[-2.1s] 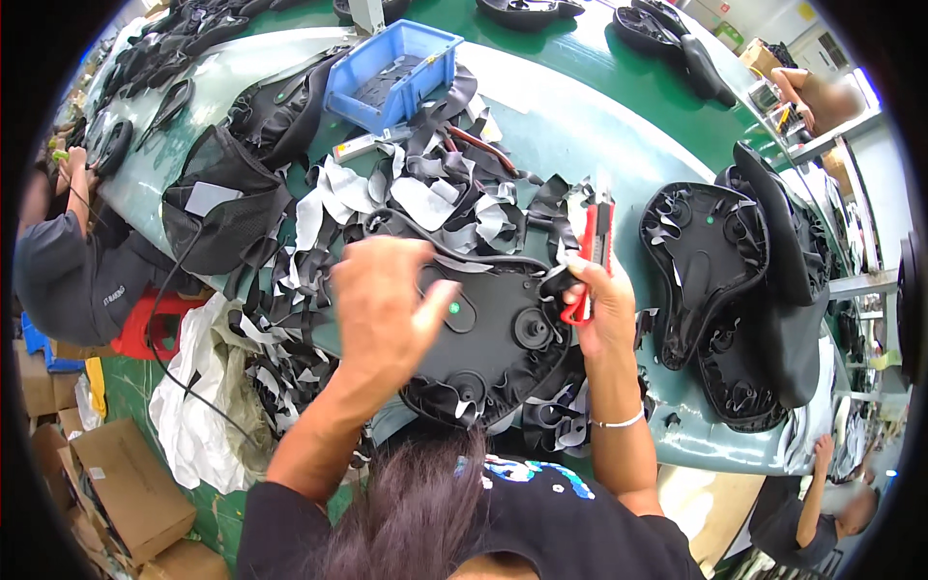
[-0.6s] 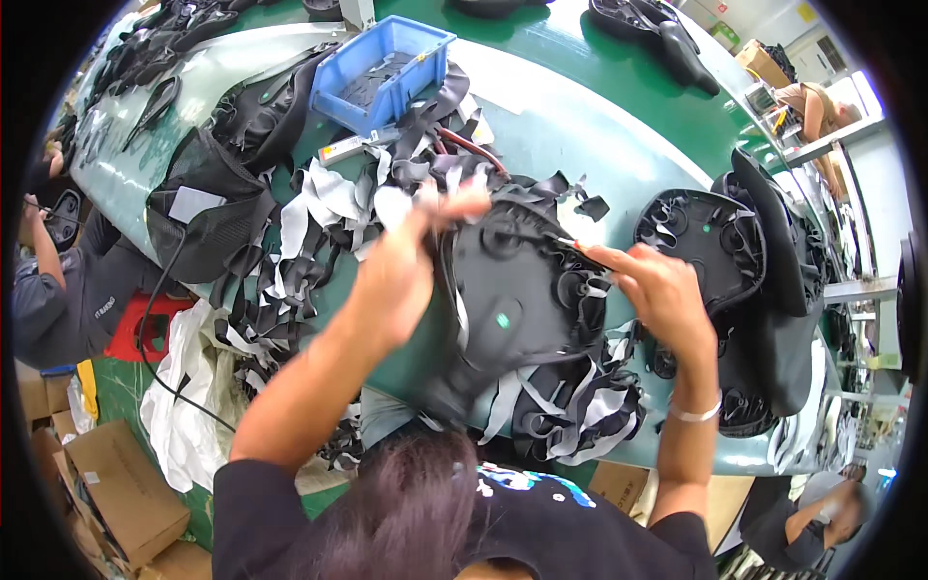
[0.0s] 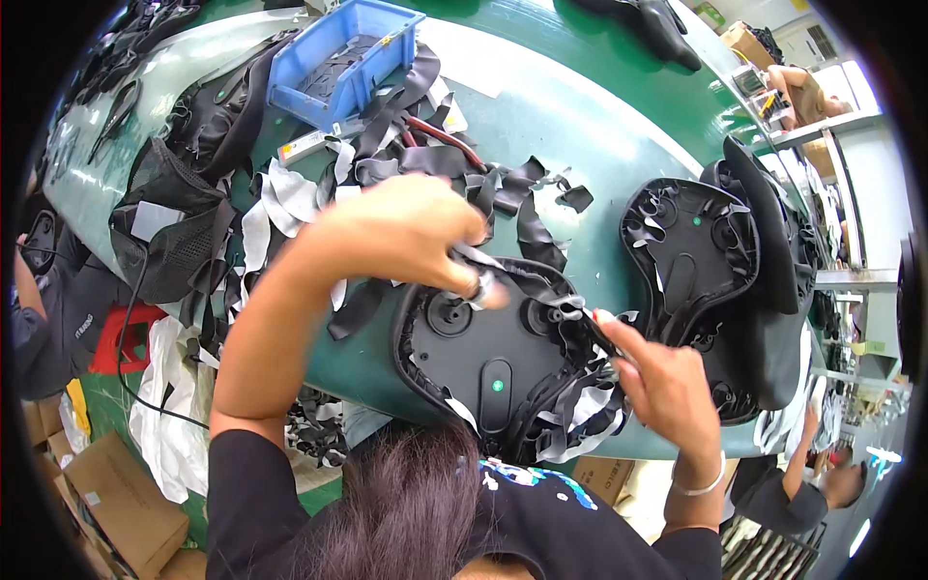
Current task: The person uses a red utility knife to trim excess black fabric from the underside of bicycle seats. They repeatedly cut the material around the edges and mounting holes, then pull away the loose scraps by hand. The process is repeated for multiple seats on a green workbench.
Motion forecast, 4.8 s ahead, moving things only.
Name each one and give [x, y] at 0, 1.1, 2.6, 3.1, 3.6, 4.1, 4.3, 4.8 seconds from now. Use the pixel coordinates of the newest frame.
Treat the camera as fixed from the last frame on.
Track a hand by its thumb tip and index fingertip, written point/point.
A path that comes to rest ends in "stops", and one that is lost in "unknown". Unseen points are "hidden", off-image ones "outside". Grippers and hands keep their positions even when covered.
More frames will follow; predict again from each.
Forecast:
red utility knife: [603, 333] [643, 227] outside outside [703, 53] [678, 70] [608, 60] [681, 78]
black bicycle seat: [500, 355] [514, 288] [532, 18] stops
black bicycle seat: hidden hidden outside outside outside [602, 164] [593, 162] [588, 166]
black bicycle seat: hidden hidden [633, 7] [633, 7] [633, 7] [633, 7] [628, 66] [621, 55]
pile of black and white fabric scraps: [326, 196] [306, 222] [330, 283] hidden hidden hidden hidden hidden
left hand: [467, 248]/[463, 241] [416, 240]/[413, 190] [484, 298]/[514, 260] [545, 273]/[552, 256] [539, 184]/[538, 161] [544, 192]/[536, 169] [542, 197]/[534, 181] [552, 193]/[537, 186]
right hand: [619, 365]/[603, 314] [609, 249]/[616, 246] outside outside [678, 43]/[679, 48] [656, 96]/[687, 82] [596, 94]/[632, 70] [664, 54]/[676, 70]

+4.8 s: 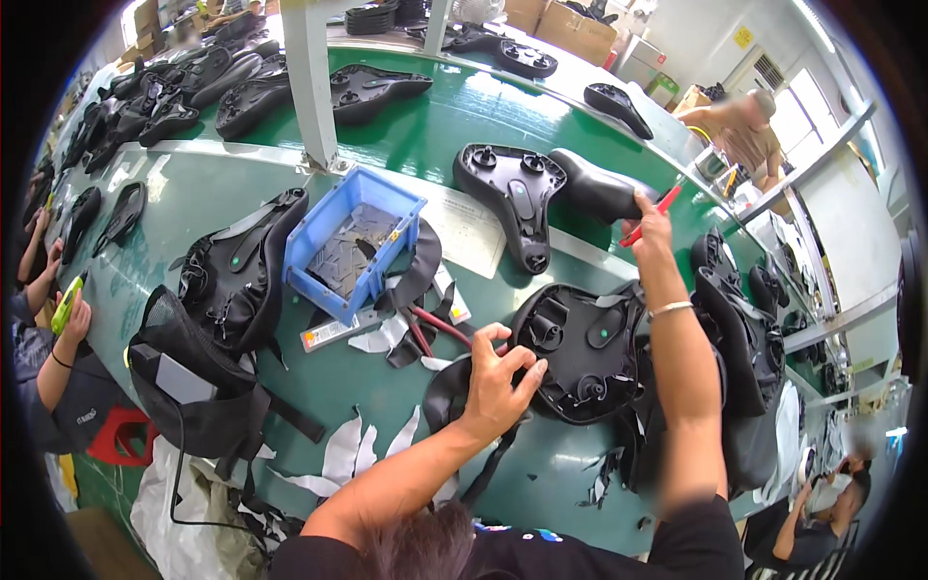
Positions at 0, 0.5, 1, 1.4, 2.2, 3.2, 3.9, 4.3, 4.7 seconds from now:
red utility knife: [655, 212] [652, 431] [621, 473] [625, 491] [575, 467] [577, 453] [559, 483] [554, 478] [583, 468]
black bicycle seat: [577, 352] [564, 397] [535, 471] [544, 484] [478, 487] [485, 529] [486, 515] [470, 479] [515, 539]
black bicycle seat: [599, 190] [614, 297] [614, 297] [588, 334] [582, 346] stops
black fabric strip: hidden hidden hidden hidden hidden [531, 480] [528, 465] [490, 420] [395, 512]
left hand: [547, 369]/[535, 364] [519, 434]/[511, 427] [429, 445]/[435, 434] [559, 355]/[519, 299] [488, 414]/[483, 386] [509, 483]/[503, 451] [514, 458]/[503, 453] [451, 361]/[463, 377] [227, 520]/[293, 528]
right hand: [639, 192]/[650, 204] [624, 433]/[626, 426] [595, 489]/[605, 475] [617, 505]/[630, 482] [591, 480]/[561, 466] [555, 475]/[574, 437] [572, 502]/[571, 469] [575, 498]/[563, 471] [609, 484]/[584, 462]

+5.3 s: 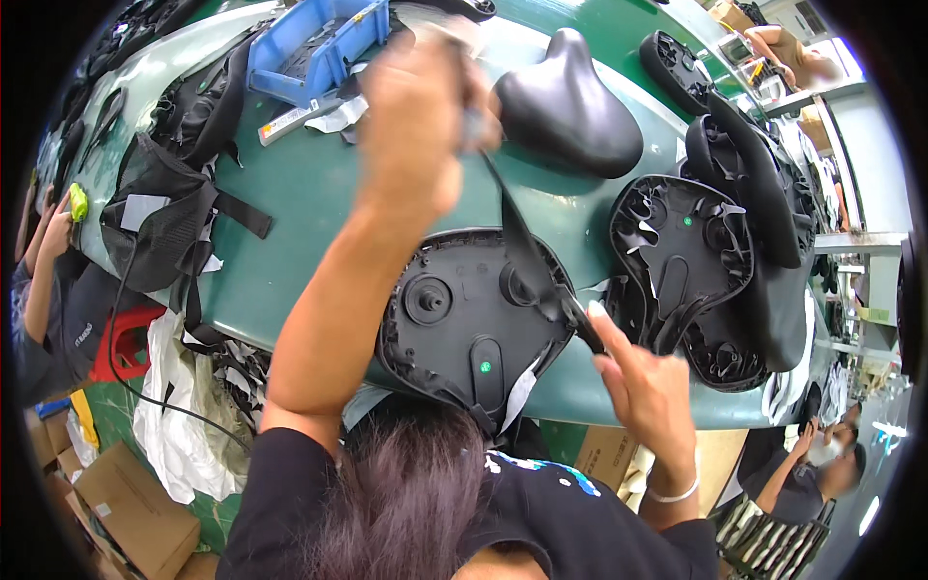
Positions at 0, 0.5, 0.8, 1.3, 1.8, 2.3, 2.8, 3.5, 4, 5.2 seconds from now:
red utility knife: [583, 325] [697, 258] [625, 174] [500, 404] [564, 290] [543, 251] [556, 264] [566, 329] [567, 257] [584, 345]
black bicycle seat: [476, 322] [448, 265] outside outside outside outside hidden hidden hidden hidden
black bicycle seat: [570, 113] [570, 113] [573, 101] [467, 244] [442, 254] [424, 306] [461, 351] [457, 327] [462, 267] [467, 329]
black fabric strip: [515, 232] [396, 170] [481, 297] hidden hidden hidden hidden hidden hidden hidden
black fabric strip: hidden hidden hidden hidden hidden hidden [528, 279] [510, 283] [465, 176] [467, 187]
left hand: [451, 38]/[471, 64] [403, 159]/[407, 161] [480, 288]/[505, 245] [439, 172]/[443, 165] [435, 164]/[434, 167] [377, 269]/[362, 241] [517, 288]/[502, 285] [452, 230]/[438, 248] [419, 114]/[455, 127] [345, 20]/[382, 32]
right hand: [599, 363]/[595, 308] [649, 258]/[660, 250] [610, 157]/[620, 139] [528, 383]/[515, 352] [584, 332]/[563, 283] [539, 293]/[575, 228] [552, 298]/[564, 234] [575, 365]/[584, 312] [583, 290]/[571, 242] [598, 385]/[600, 327]

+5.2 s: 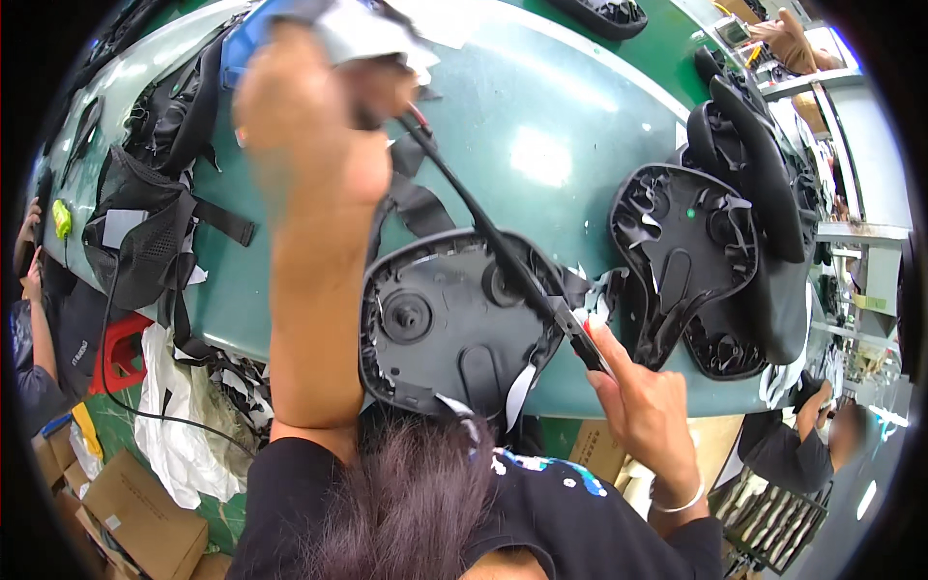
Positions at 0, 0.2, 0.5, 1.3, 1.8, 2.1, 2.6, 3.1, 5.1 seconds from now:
red utility knife: [583, 342] [575, 381] [568, 291] [540, 253] [665, 12] [560, 7] [593, 240] [604, 245] [559, 336]
black bicycle seat: [461, 326] [462, 329] [442, 311] [434, 260] outside outside outside outside hidden
black bicycle seat: [602, 14] [602, 14] [602, 14] [602, 14] [602, 14] outside [504, 126] [476, 219] [454, 322]
black fabric strip: [457, 188] [114, 187] [310, 397] [301, 361] hidden hidden hidden hidden hidden
left hand: [310, 9]/[353, 19] [103, 105]/[159, 97] [291, 486]/[294, 441] [323, 363]/[314, 297] outside/[437, 7] [536, 166]/[524, 167] [421, 65]/[479, 82] [480, 147]/[474, 144] [453, 221]/[468, 203]
right hand: [598, 382]/[600, 324] [569, 418]/[586, 361] [539, 305]/[601, 238] [510, 279]/[536, 252] outside outside [569, 256]/[563, 227] [627, 277]/[604, 228] [567, 373]/[578, 320]

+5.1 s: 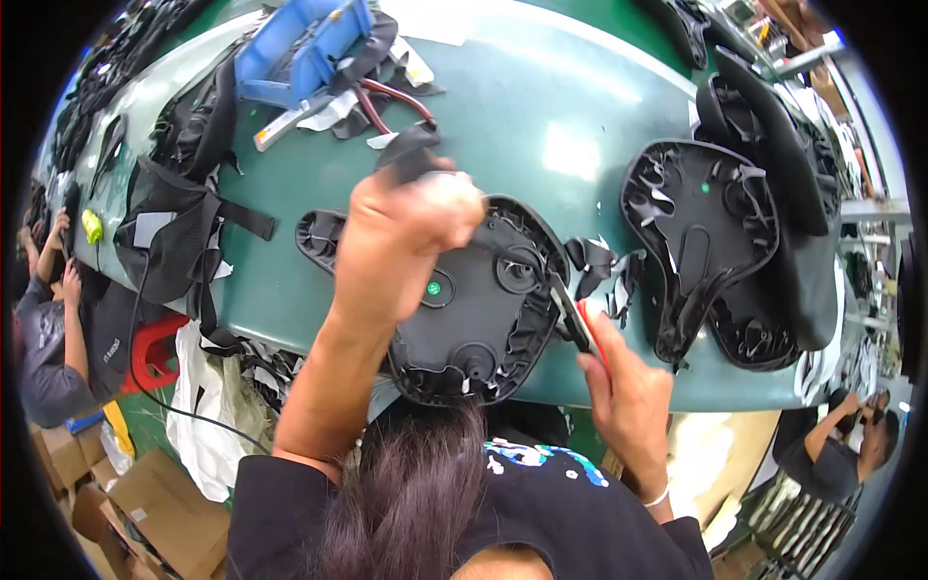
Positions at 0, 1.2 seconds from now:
red utility knife: [577, 322] [631, 288]
black bicycle seat: [467, 304] [515, 309]
black fabric strip: [413, 157] [456, 285]
left hand: [446, 193]/[463, 178] [498, 222]/[489, 203]
right hand: [587, 362]/[595, 305] [665, 327]/[645, 267]

